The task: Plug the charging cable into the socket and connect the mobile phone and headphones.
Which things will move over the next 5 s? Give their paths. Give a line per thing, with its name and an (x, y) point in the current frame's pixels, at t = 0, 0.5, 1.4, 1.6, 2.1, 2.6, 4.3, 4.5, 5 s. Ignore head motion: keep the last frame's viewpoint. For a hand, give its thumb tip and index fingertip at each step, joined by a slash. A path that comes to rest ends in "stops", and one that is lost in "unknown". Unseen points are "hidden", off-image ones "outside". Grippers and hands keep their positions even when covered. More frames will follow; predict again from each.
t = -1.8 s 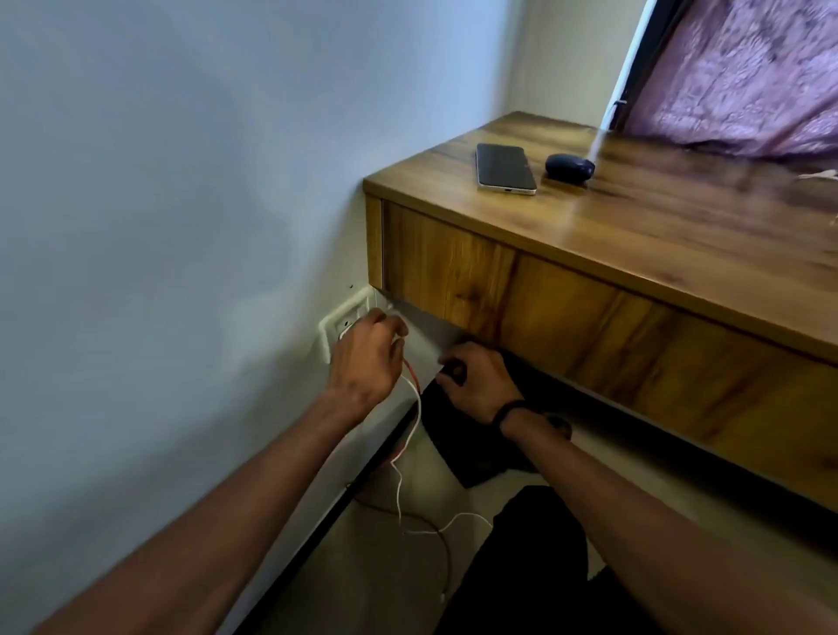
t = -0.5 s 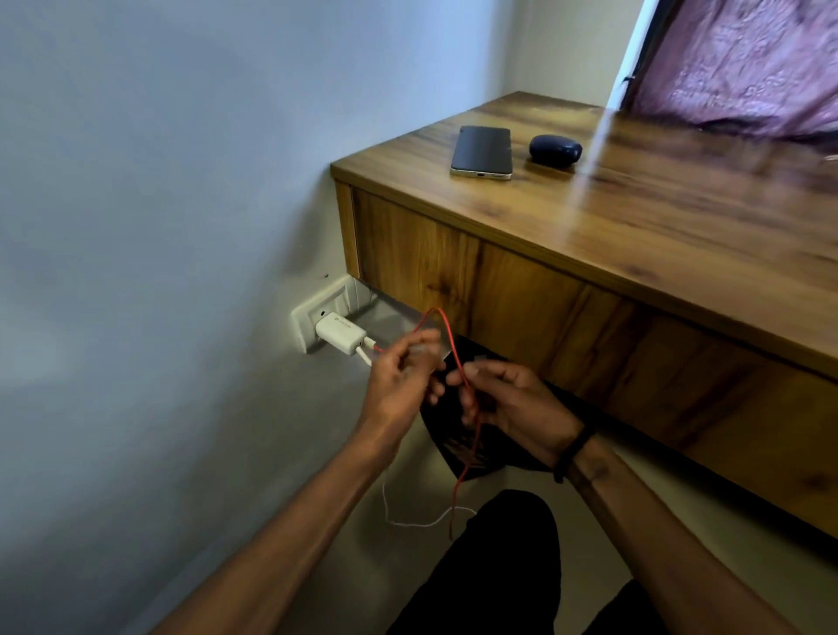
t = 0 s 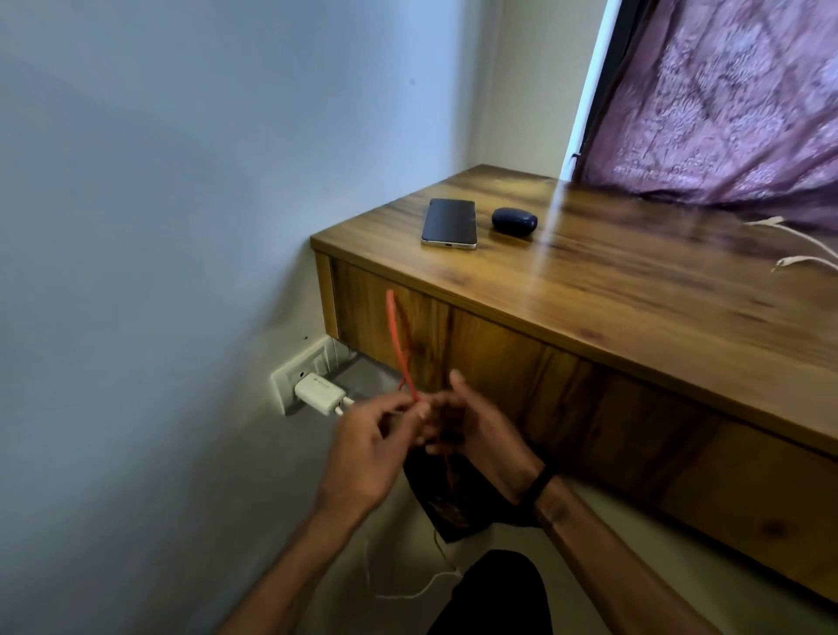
red charging cable: (409, 380) (388, 408) (416, 486) (413, 433) (467, 427) (471, 374) (494, 336) (491, 348) (491, 359)
black smartphone: (450, 223) (450, 223) (450, 223) (450, 223) (450, 223) (458, 218) (467, 215) (466, 219) (465, 225)
left hand: (424, 407)/(436, 404) (358, 394)/(350, 459) (398, 329)/(411, 338) (436, 316)/(451, 331) (501, 299)/(503, 317) (485, 207)/(439, 230) (495, 213)/(478, 214) (499, 209)/(476, 216) (520, 209)/(479, 217)
right hand: (445, 372)/(411, 409) (431, 412)/(435, 440) (420, 426)/(403, 422) (463, 308)/(448, 335) (493, 221)/(493, 218) (500, 223)/(503, 218) (480, 227)/(482, 214) stops

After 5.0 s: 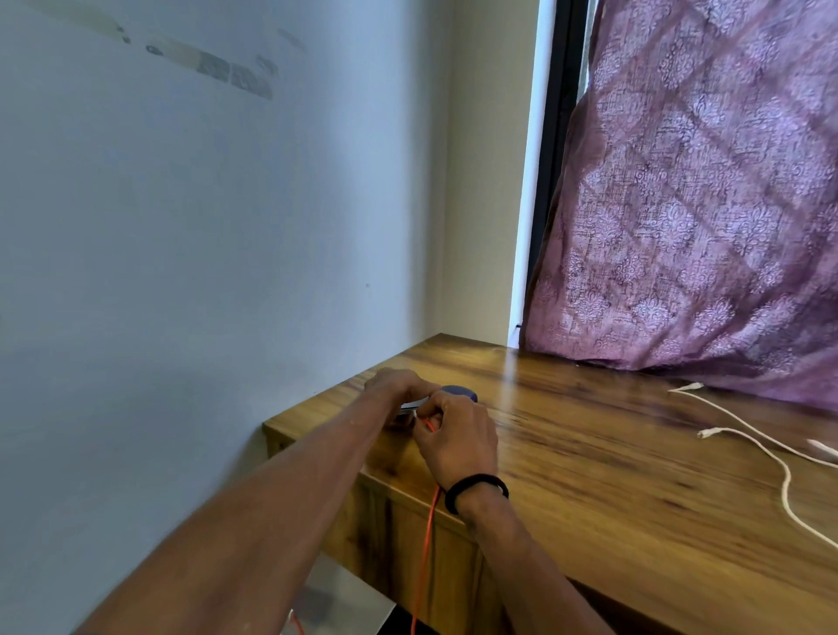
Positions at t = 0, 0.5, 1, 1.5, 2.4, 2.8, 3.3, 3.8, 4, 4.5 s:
red charging cable: (424, 563) (427, 573) (436, 560) outside stops
left hand: (455, 393)/(424, 395) (422, 392)/(416, 395) (422, 399)/(401, 396) (423, 400)/(396, 397) outside outside outside outside outside (269, 620)/outside
right hand: (418, 414)/(417, 405) (410, 415)/(405, 406) (420, 405)/(416, 427) (421, 404)/(420, 426) outside outside outside outside outside outside

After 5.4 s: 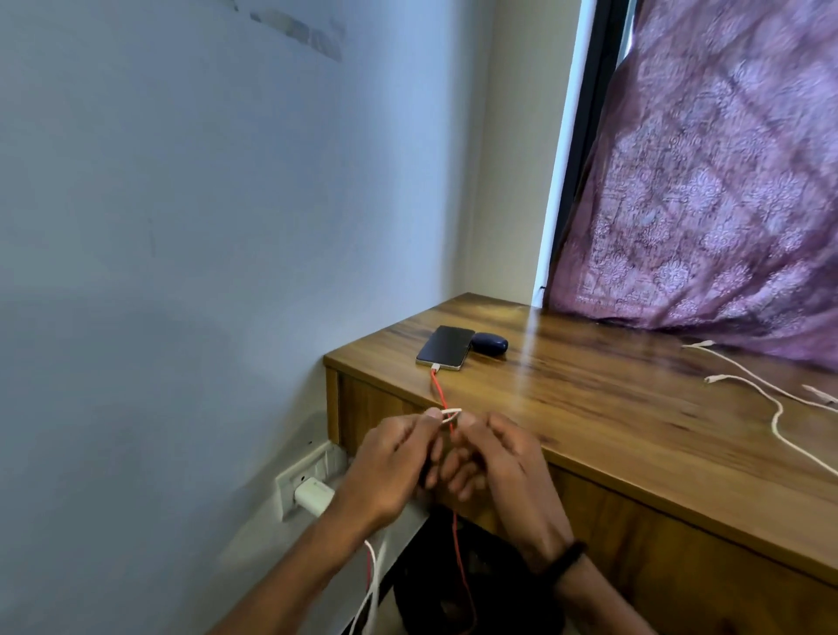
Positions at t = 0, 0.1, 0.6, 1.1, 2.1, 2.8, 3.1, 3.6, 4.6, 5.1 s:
white charging cable: (377, 563) (453, 528) (535, 444) (533, 408) (553, 415) (550, 421) (546, 430) (545, 442) (491, 538) (491, 538)
dark blue earbud case: (488, 344) (488, 344) (488, 344) (500, 340) (541, 314) (536, 316) (542, 322) (518, 332) (513, 352) (513, 352)
left hand: (438, 406)/(439, 461) (466, 399)/(473, 447) (556, 400)/(525, 429) (503, 345)/(508, 325) (543, 308)/(545, 308) (546, 312)/(535, 302) (544, 306)/(540, 300) (523, 317)/(509, 316) (330, 523)/(337, 541) (340, 513)/(346, 516)
right hand: (460, 419)/(450, 446) (463, 369)/(449, 402) (537, 332)/(531, 334) (556, 337)/(548, 331) (550, 320)/(556, 328) (547, 322)/(553, 329) (551, 326)/(555, 335) (533, 342)/(541, 351) (343, 501)/(338, 502) (348, 514)/(342, 509)

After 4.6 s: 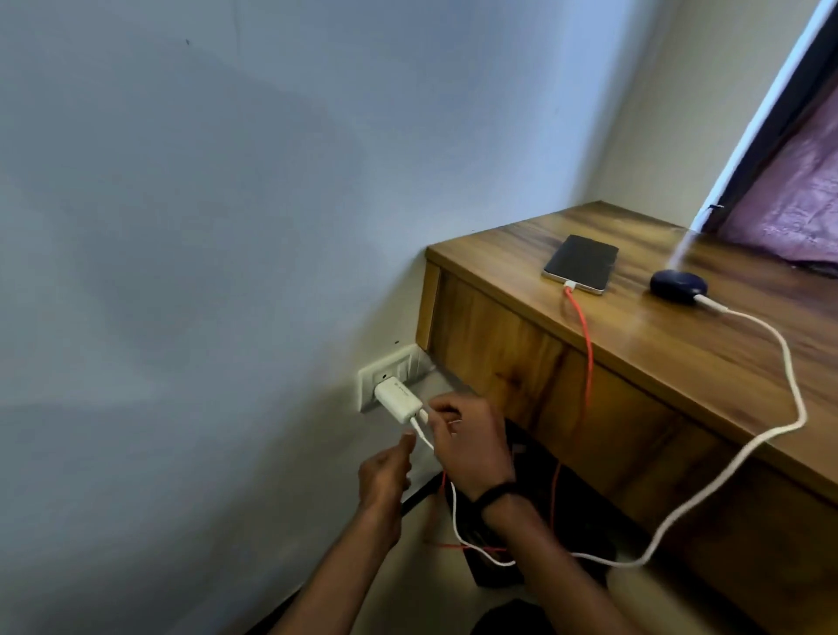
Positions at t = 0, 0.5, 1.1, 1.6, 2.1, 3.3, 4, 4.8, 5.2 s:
black smartphone: (581, 263) (581, 263) (581, 263) (581, 263) (581, 263) (608, 256) (680, 214) (695, 212) (698, 210)
left hand: (410, 432)/(415, 452) (420, 424)/(425, 427) (416, 417)/(421, 422) (396, 389)/(395, 405) (391, 378)/(399, 373) (634, 280)/(607, 194) (692, 268)/(670, 177) (691, 270)/(676, 181) (691, 271)/(675, 182)
right hand: (429, 416)/(423, 416) (427, 426)/(421, 419) (420, 417)/(419, 416) (424, 369)/(409, 393) (400, 347)/(392, 379) (768, 250)/(734, 271) (758, 214)/(740, 211) (777, 207)/(764, 199) (768, 211)/(753, 201)

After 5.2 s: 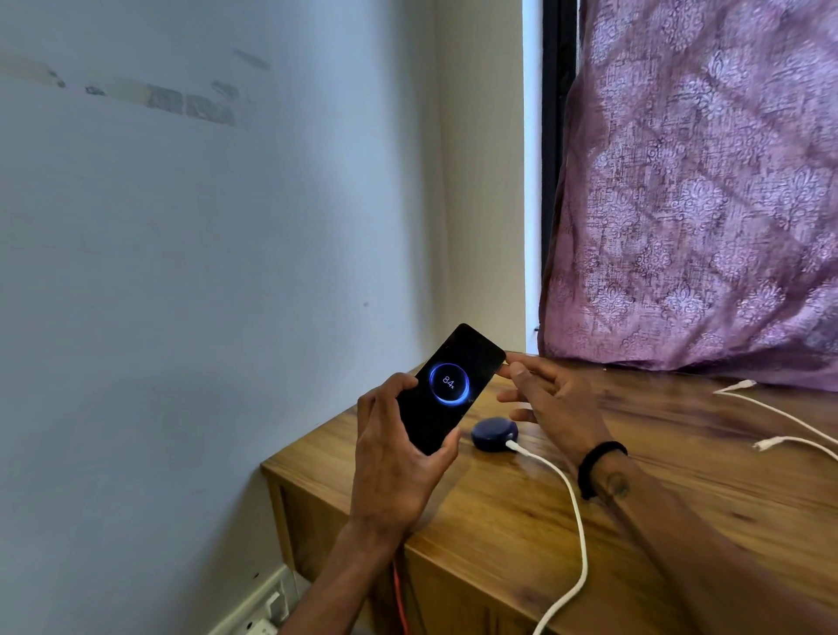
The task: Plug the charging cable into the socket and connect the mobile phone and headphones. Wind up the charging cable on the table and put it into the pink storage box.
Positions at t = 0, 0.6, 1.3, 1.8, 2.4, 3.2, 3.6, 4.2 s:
black smartphone: (446, 390) (446, 391) (443, 392) (422, 406) (412, 425) (422, 436) (467, 427) (467, 427)
white charging cable: (805, 441) (805, 441) (805, 441) (805, 441) (805, 441) (805, 441) outside outside
left hand: (467, 438)/(416, 375) (466, 437)/(417, 376) (464, 436)/(413, 377) (451, 431)/(394, 387) (440, 440)/(379, 403) (436, 452)/(381, 418) (618, 419)/(596, 394) (762, 447)/(763, 430)
right hand: (514, 365)/(508, 356) (511, 367)/(505, 359) (499, 373)/(498, 358) (504, 388)/(501, 392) (506, 423)/(508, 423) (588, 446)/(586, 447) outside outside/(831, 468)

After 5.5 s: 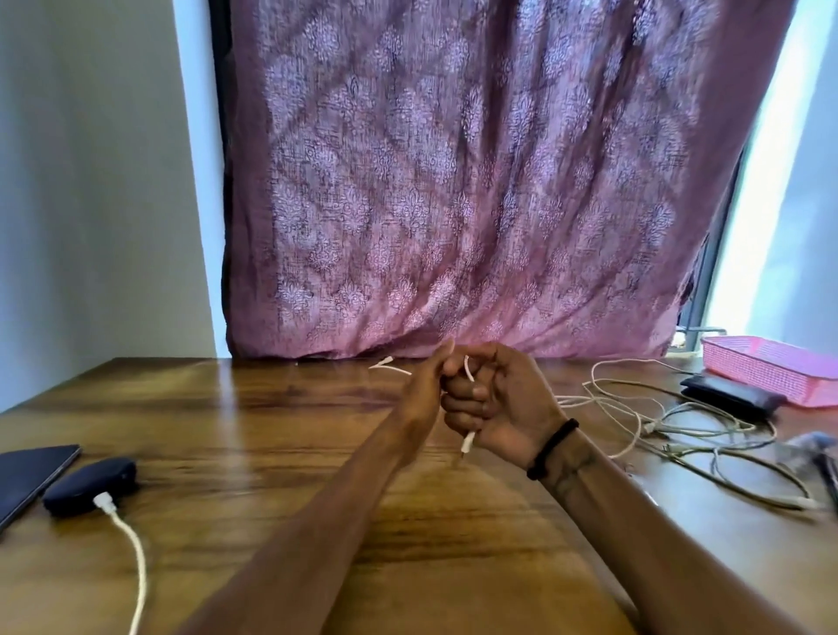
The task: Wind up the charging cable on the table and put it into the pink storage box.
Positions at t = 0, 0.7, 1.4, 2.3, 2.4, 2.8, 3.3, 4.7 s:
white charging cable: (469, 380) (479, 458) (442, 450) (502, 378) (510, 370) (440, 395) (449, 359) (502, 363)
left hand: (456, 342)/(475, 374) (458, 348)/(476, 370) (467, 342)/(440, 368) (496, 378)/(480, 408) (493, 372)/(478, 400) (443, 321)/(427, 359) (451, 360)/(443, 398) (478, 385)/(465, 411)
right hand: (458, 351)/(444, 372) (498, 322)/(481, 312) (458, 364)/(463, 398) (529, 324)/(517, 335) (535, 326)/(514, 341) (446, 357)/(451, 419) (564, 308)/(497, 358) (581, 309)/(511, 348)

